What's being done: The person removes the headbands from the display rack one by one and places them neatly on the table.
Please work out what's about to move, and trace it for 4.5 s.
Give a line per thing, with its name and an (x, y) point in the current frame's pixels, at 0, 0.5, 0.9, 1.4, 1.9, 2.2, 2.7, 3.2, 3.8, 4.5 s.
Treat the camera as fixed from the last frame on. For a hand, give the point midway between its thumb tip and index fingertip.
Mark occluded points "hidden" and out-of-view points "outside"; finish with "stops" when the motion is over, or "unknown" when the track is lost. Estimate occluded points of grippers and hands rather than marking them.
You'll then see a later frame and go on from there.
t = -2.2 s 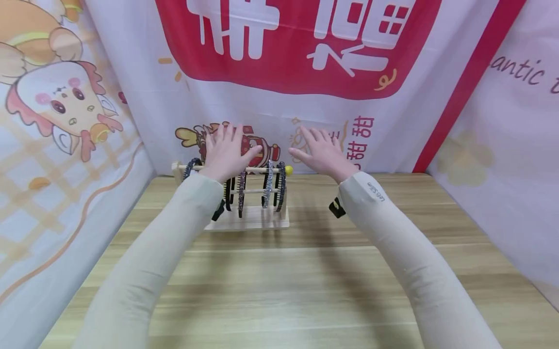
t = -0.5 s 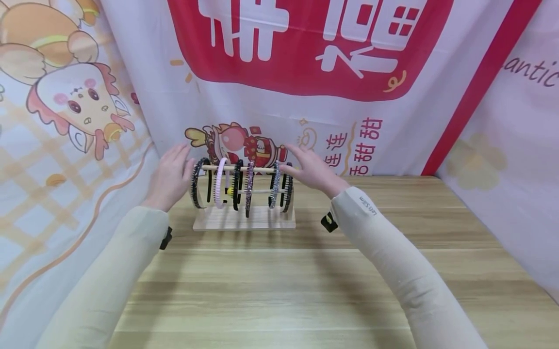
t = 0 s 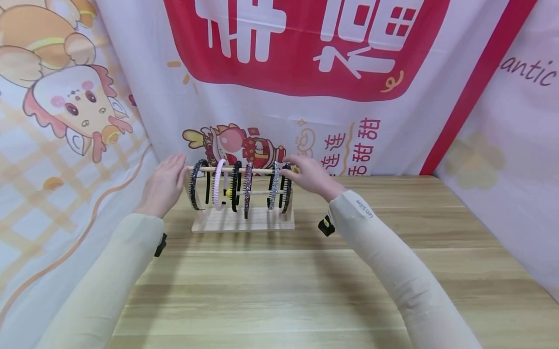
dark olive toothed headband: (286, 189) (288, 187) (290, 182) (294, 173) (304, 167) (315, 163) (324, 170) (325, 185) (322, 198) (316, 207)
right hand: (276, 165) (277, 167) (280, 160) (287, 150) (303, 141) (317, 141) (333, 153) (333, 173) (333, 190) (321, 216)

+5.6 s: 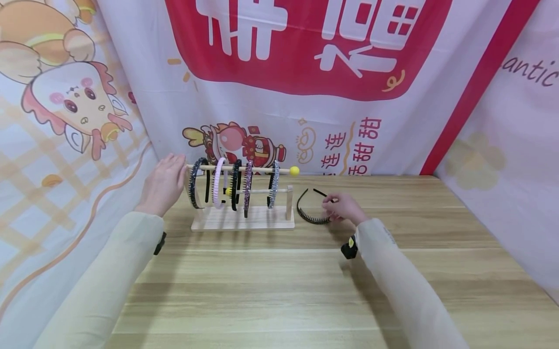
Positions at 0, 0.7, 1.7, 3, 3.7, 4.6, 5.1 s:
blue-gray patterned headband: (273, 185) (273, 185) (273, 185) (277, 184) (286, 179) (312, 166) (335, 166)
right hand: (319, 205) (310, 168) (272, 167) (271, 168) (283, 161) (316, 150) (341, 152)

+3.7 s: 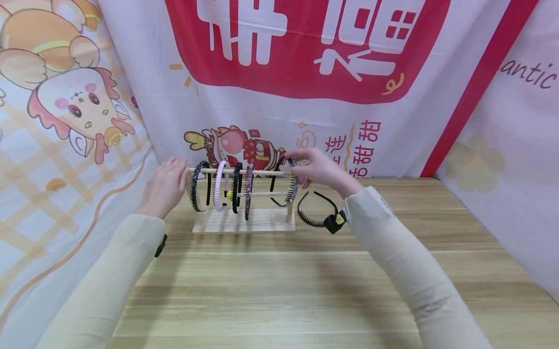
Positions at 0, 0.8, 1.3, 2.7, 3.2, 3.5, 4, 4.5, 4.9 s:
blue-gray patterned headband: (286, 181) (313, 168) (335, 169) (360, 194) (361, 203) (361, 209) stops
right hand: (283, 164) (316, 152) (341, 154) (366, 184) (369, 200) (369, 214) (367, 221) (366, 217) (355, 192)

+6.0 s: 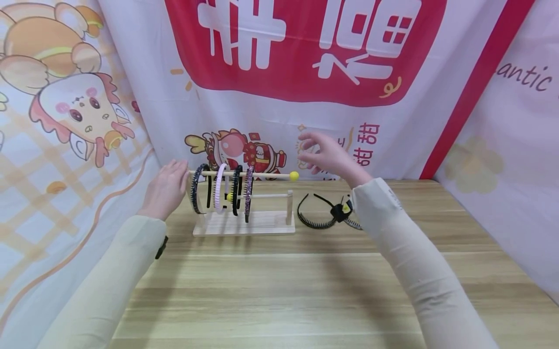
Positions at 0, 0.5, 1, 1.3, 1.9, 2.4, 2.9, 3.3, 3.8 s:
purple-pink patterned headband: (248, 193) (248, 193) (248, 193) (248, 193) (251, 192) (258, 185) (267, 173) (278, 163) (295, 155)
right hand: (293, 148) (262, 155) (244, 171) (240, 173) (241, 176) (251, 168) (263, 159) (276, 150) (295, 142)

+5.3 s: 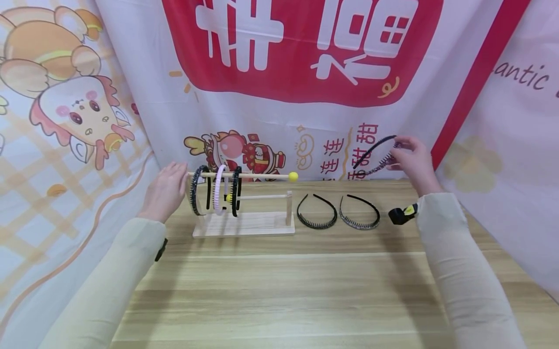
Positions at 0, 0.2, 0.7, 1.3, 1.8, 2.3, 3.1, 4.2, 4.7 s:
purple-pink patterned headband: (375, 156) (383, 163) (400, 179) (406, 198) (402, 207) (403, 212) stops
right hand: (387, 144) (395, 151) (410, 169) (416, 190) (410, 209) (400, 223) (392, 199) (323, 151) (279, 149)

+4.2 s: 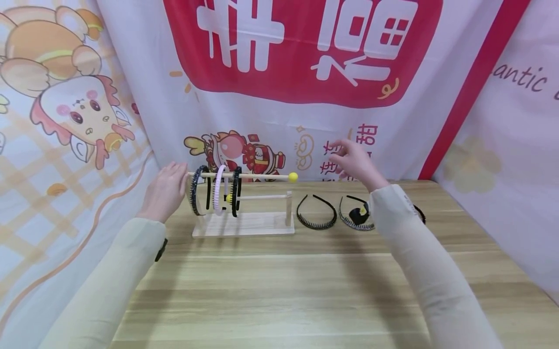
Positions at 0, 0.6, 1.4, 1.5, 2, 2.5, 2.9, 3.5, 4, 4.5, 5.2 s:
black toothed headband: (236, 192) (236, 192) (236, 192) (236, 192) (236, 192) (239, 191) (248, 186) (261, 177) (277, 172) (296, 171) (316, 176)
right hand: (323, 151) (279, 149) (235, 168) (232, 171) (225, 178) (231, 176) (241, 169) (260, 160) (277, 158) (296, 158) (318, 164)

